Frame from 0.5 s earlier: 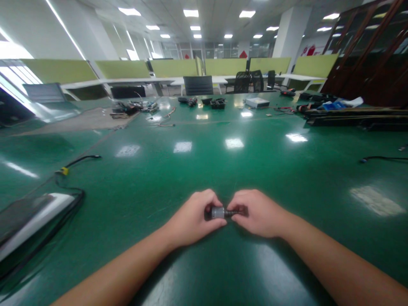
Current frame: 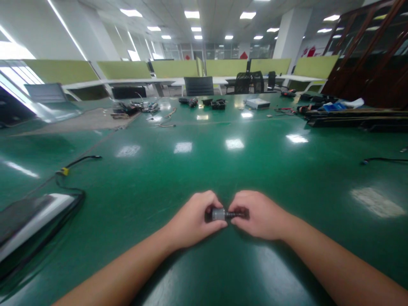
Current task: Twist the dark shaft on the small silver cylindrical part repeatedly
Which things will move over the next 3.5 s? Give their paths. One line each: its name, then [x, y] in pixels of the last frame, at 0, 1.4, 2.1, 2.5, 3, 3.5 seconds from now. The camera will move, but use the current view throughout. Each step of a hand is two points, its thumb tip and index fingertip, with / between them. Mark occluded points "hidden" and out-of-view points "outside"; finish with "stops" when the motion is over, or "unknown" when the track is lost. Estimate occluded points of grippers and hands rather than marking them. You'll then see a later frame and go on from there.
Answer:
right hand: [235, 221]/[232, 218] [244, 215]/[242, 215] [250, 215]/[245, 213] [248, 216]/[244, 214] [226, 218]/[222, 216] [234, 218]/[230, 213]

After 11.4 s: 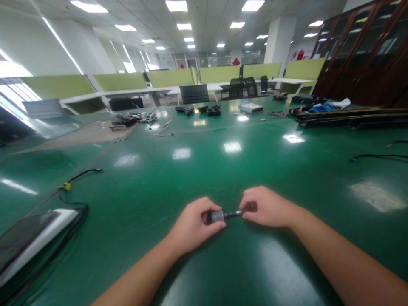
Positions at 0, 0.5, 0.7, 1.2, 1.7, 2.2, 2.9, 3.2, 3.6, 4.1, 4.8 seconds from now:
left hand: [223, 224]/[222, 215] [223, 223]/[222, 214] [223, 222]/[222, 213] [222, 223]/[221, 213] [223, 221]/[222, 213] [222, 222]/[220, 214] [218, 220]/[218, 213] [217, 222]/[216, 213] [216, 221]/[215, 212] [217, 221]/[214, 211] [218, 214]/[217, 211]
right hand: [246, 214]/[243, 214] [249, 215]/[246, 212] [246, 215]/[244, 213] [228, 220]/[224, 217] [228, 218]/[225, 215] [228, 219]/[225, 215] [229, 216]/[228, 214] [231, 217]/[229, 215] [236, 215]/[235, 215] [241, 213]/[239, 212] [225, 216]/[223, 213]

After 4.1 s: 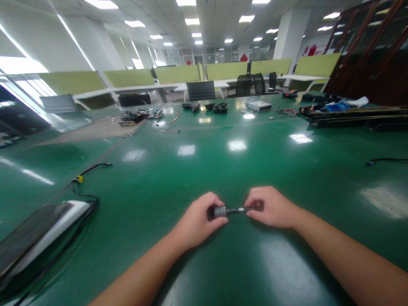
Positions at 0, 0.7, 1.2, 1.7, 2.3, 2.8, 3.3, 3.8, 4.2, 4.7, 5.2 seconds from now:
right hand: [250, 213]/[248, 212] [233, 215]/[231, 212] [233, 216]/[230, 213] [235, 215]/[232, 213] [236, 216]/[234, 214] [241, 213]/[241, 213] [246, 209]/[245, 209] [243, 211]/[243, 211] [235, 216]/[230, 214] stops

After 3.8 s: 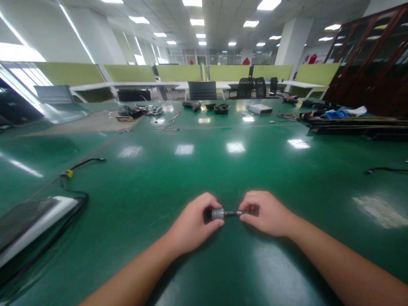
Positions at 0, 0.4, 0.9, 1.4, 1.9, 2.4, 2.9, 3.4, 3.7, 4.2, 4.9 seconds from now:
right hand: [241, 217]/[241, 216] [233, 222]/[228, 219] [233, 221]/[230, 218] [232, 220]/[231, 218] [233, 221]/[233, 218] [236, 220]/[237, 218] [240, 218]/[240, 216] [248, 213]/[247, 212] [248, 214]/[247, 212] [231, 222]/[229, 219] [232, 221]/[228, 219]

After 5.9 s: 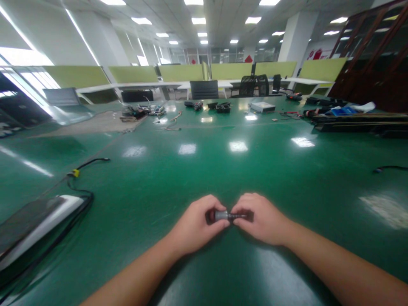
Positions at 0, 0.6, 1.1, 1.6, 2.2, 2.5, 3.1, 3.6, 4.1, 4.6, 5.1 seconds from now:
right hand: [236, 222]/[234, 220] [237, 223]/[236, 220] [240, 218]/[240, 217] [248, 215]/[246, 213] [248, 215]/[246, 214] [231, 220]/[230, 219] [234, 221]/[232, 219] [234, 221]/[231, 219] [237, 221]/[233, 220] [236, 221]/[236, 220] [240, 220]/[239, 218]

